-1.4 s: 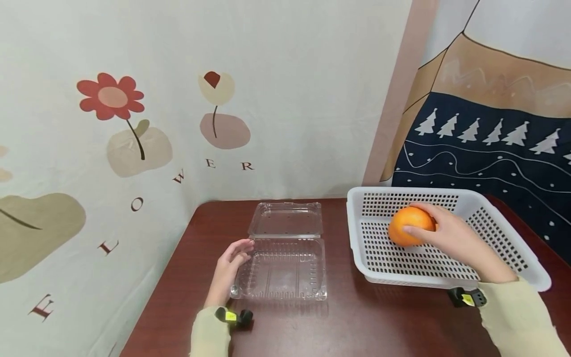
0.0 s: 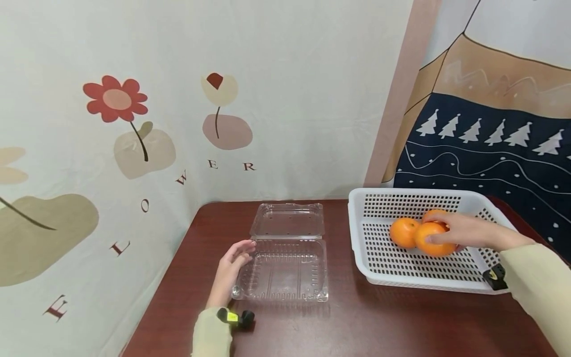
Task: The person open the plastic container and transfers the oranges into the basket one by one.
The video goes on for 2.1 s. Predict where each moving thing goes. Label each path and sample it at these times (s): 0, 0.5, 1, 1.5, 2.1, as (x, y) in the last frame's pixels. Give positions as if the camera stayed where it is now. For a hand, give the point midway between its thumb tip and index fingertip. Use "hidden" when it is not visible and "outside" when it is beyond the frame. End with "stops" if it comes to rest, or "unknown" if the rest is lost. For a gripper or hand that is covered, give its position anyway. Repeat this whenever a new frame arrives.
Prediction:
large orange: (436, 240) (435, 247) (435, 247) (428, 251) (426, 247)

